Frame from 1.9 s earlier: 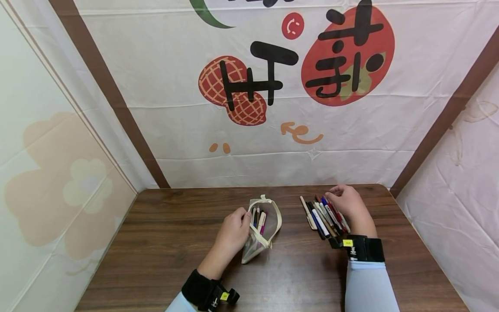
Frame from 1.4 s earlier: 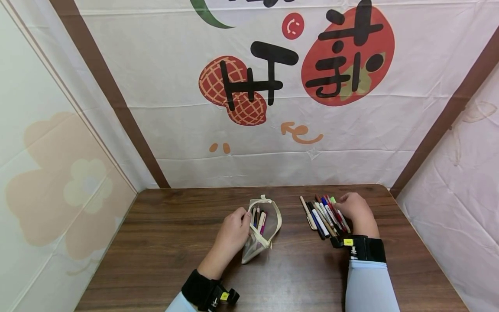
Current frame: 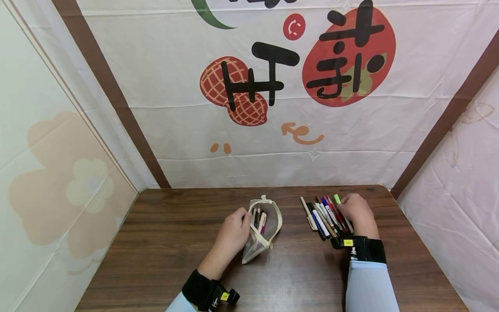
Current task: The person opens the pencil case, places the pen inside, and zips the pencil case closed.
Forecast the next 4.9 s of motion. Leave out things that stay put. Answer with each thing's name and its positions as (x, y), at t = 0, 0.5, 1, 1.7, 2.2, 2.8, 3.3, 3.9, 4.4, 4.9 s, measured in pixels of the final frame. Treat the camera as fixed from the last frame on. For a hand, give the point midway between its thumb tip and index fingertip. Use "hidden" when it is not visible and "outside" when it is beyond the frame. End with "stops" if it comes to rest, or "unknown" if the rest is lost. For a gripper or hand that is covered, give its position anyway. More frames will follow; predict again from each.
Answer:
white pen with green cap: (344, 212) (335, 201) (324, 200) (295, 198) (270, 214) (259, 223) stops
right hand: (331, 208) (326, 187) (316, 184) (291, 183) (265, 199) (254, 209) (273, 197) (299, 187) (317, 190) (327, 201)

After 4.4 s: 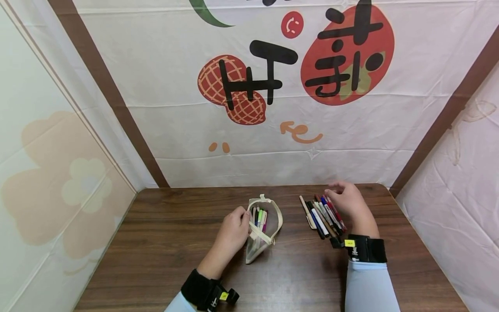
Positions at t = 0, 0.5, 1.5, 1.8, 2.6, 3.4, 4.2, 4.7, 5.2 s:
red gel pen: (336, 214) (336, 214) (337, 215) (337, 215) (314, 198) (276, 212) (266, 215) hidden hidden
right hand: (316, 189) (326, 200) (322, 211) (325, 211) (307, 181) (268, 193) (255, 205) (259, 201) (272, 205)

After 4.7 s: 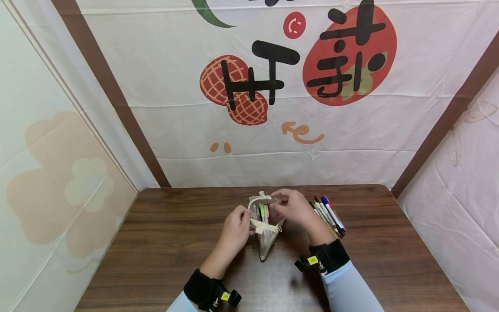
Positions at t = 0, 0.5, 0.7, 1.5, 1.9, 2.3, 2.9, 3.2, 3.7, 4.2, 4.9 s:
pink pen with red cap: (334, 213) (334, 213) (334, 213) (334, 213) (334, 213) (334, 213) (334, 213) (335, 214) (336, 214) (338, 214) (315, 196)
right hand: (261, 201) (274, 205) (272, 210) (268, 203) (281, 197) (310, 197) (321, 206) (319, 207) (320, 209) (323, 209) (306, 180)

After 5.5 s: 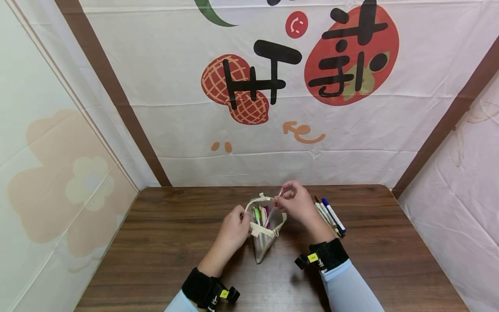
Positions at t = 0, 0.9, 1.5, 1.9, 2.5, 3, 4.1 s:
pink pen with red cap: (274, 208) (265, 221) stops
white marker with blue cap: (334, 216) (334, 216) hidden hidden (334, 215) (334, 215) (303, 196)
right hand: (268, 193) (269, 201) (301, 193) (315, 198) (317, 205) (318, 207) (299, 183)

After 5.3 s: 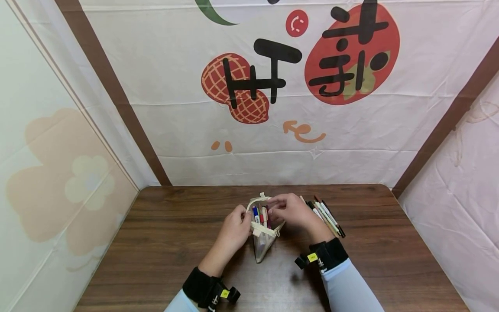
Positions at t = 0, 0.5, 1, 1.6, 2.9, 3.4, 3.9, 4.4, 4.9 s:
white marker with brown cap: (325, 212) (325, 212) (325, 212) (325, 212) (326, 211) (324, 201) (316, 197) (289, 201) (268, 221)
right hand: (259, 206) (281, 195) (304, 196) (319, 203) (324, 208) (314, 198) (306, 187) (281, 189) (263, 205)

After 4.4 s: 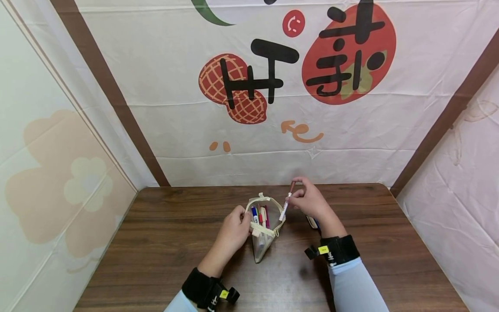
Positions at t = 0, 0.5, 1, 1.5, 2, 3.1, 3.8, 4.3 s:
white marker with brown cap: (287, 201) (266, 222) (260, 222) hidden hidden hidden hidden hidden
black pen: hidden (333, 218) (333, 218) hidden hidden (332, 218) (331, 218) (327, 206)
right hand: (279, 189) (261, 205) (256, 206) (284, 196) (310, 201) (315, 211) (315, 208) (314, 192)

